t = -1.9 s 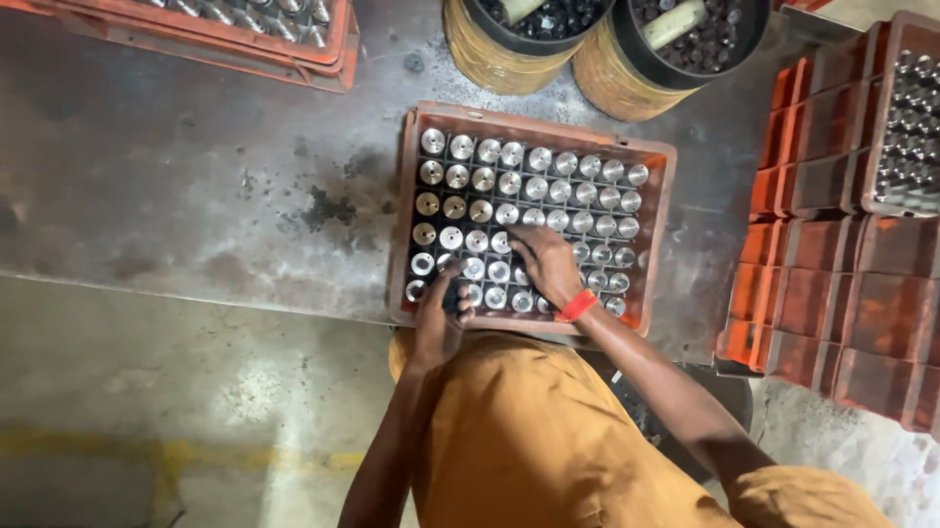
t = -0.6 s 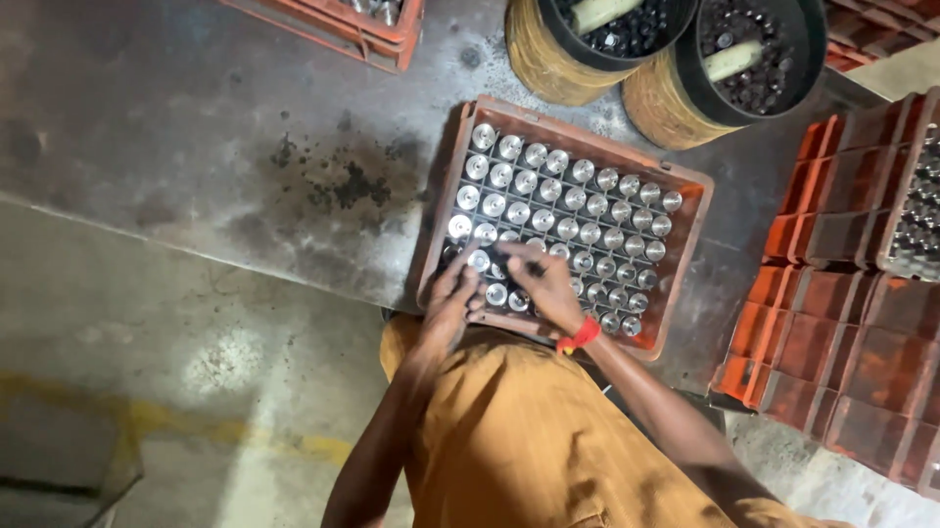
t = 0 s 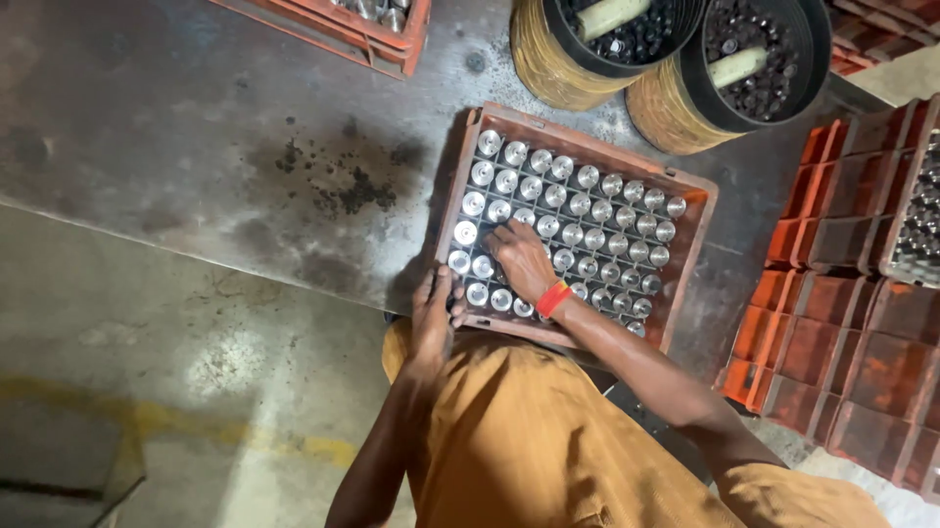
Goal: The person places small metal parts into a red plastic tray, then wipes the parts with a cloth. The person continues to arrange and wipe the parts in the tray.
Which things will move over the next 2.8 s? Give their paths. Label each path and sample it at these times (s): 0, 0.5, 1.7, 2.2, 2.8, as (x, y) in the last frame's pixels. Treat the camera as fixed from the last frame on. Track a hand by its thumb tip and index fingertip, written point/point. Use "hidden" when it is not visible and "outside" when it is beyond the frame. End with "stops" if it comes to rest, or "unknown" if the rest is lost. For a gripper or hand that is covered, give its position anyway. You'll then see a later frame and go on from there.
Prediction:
handful of small black parts: (449, 298) (450, 293) (434, 288) (460, 291) (473, 298)
left hand: (443, 270)/(453, 273) (439, 272)/(457, 267) (423, 261)/(441, 254) (453, 269)/(459, 263) (477, 282)/(485, 273)
right hand: (499, 252)/(489, 239) (488, 254)/(485, 239) (473, 218)/(474, 201) (503, 226)/(502, 215) (489, 286)/(482, 274)

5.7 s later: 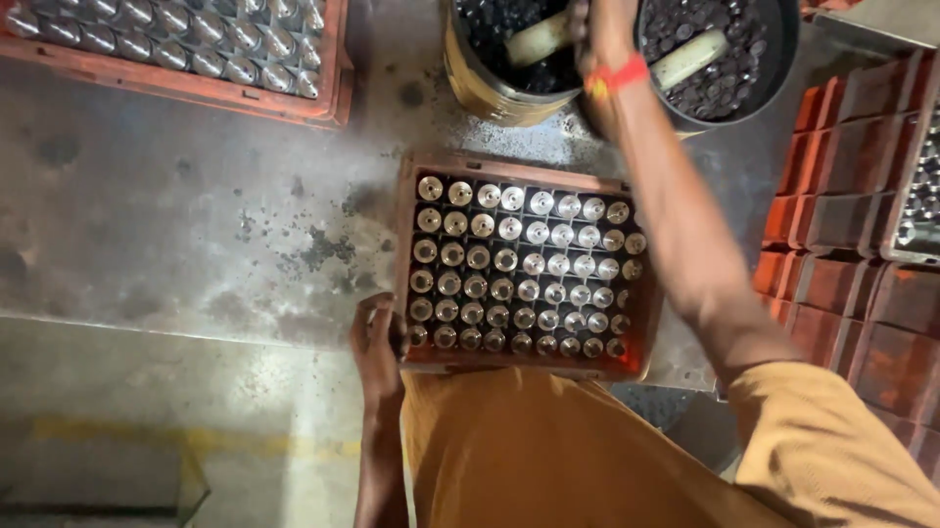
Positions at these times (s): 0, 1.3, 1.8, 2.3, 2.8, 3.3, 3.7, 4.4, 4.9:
handful of small black parts: hidden (473, 321) (490, 325) (475, 316) (515, 334) (489, 327) (492, 324) (499, 328) (536, 331)
left hand: (387, 301)/(396, 297) (466, 301)/(479, 304) (494, 304)/(499, 277) (462, 298)/(481, 298) (517, 310)/(523, 335) (485, 302)/(492, 313) (494, 300)/(508, 294) (501, 306)/(508, 305) (544, 320)/(544, 302)
right hand: outside (535, 254)/(531, 238) (522, 281)/(524, 254) (557, 258)/(556, 248) (531, 306)/(528, 290) (587, 260)/(585, 249) (576, 257)/(573, 244) (607, 263)/(601, 252) (551, 329)/(543, 303)

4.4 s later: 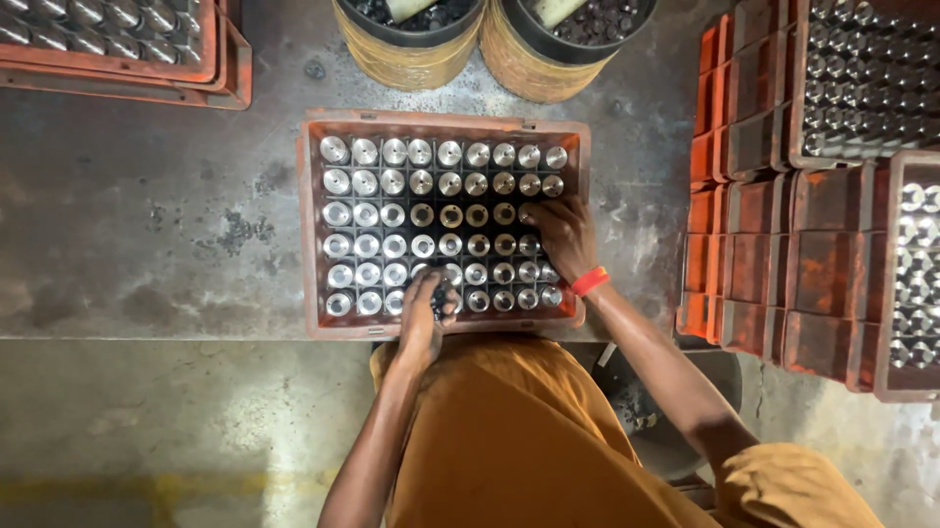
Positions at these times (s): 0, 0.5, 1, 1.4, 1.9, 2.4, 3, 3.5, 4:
handful of small black parts: (439, 299) (476, 297) (450, 303) (467, 294) (440, 286) (436, 287) (440, 294) (434, 300) (432, 288)
left hand: (438, 276)/(446, 275) (481, 283)/(482, 268) (449, 277)/(458, 278) (478, 276)/(483, 266) (437, 267)/(453, 265) (436, 267)/(448, 258) (434, 268)/(450, 274) (433, 273)/(443, 270) (434, 258)/(447, 256)
right hand: (537, 218)/(529, 208) (487, 289)/(479, 266) (552, 214)/(547, 214) (488, 284)/(482, 263) (538, 190)/(536, 187) (533, 200)/(539, 182) (520, 235)/(517, 224) (560, 173)/(548, 160) (538, 173)/(541, 158)

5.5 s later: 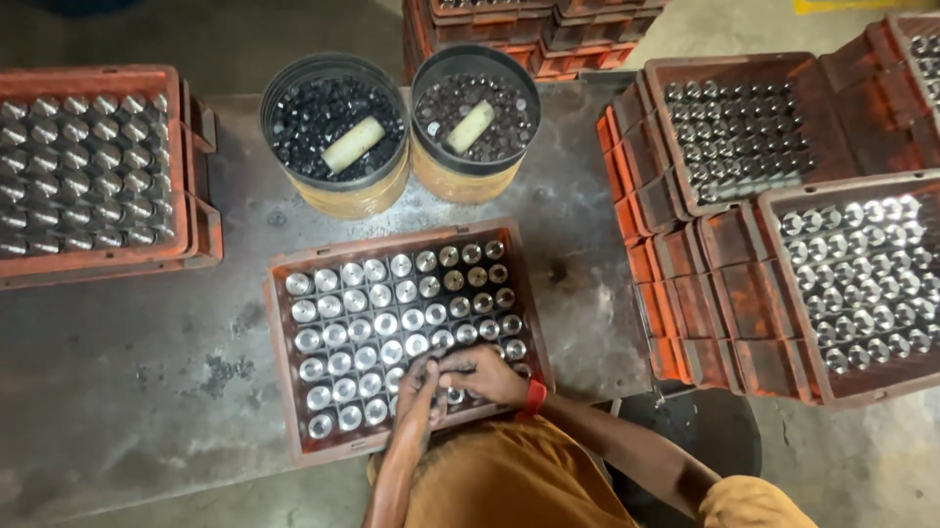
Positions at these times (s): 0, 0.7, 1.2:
handful of small black parts: (433, 392) (415, 387) (437, 392)
left hand: (433, 360)/(441, 363) (402, 373)/(413, 368) (428, 361)/(444, 360)
right hand: (440, 375)/(430, 362) (482, 278)/(472, 274) (456, 347)/(450, 332)

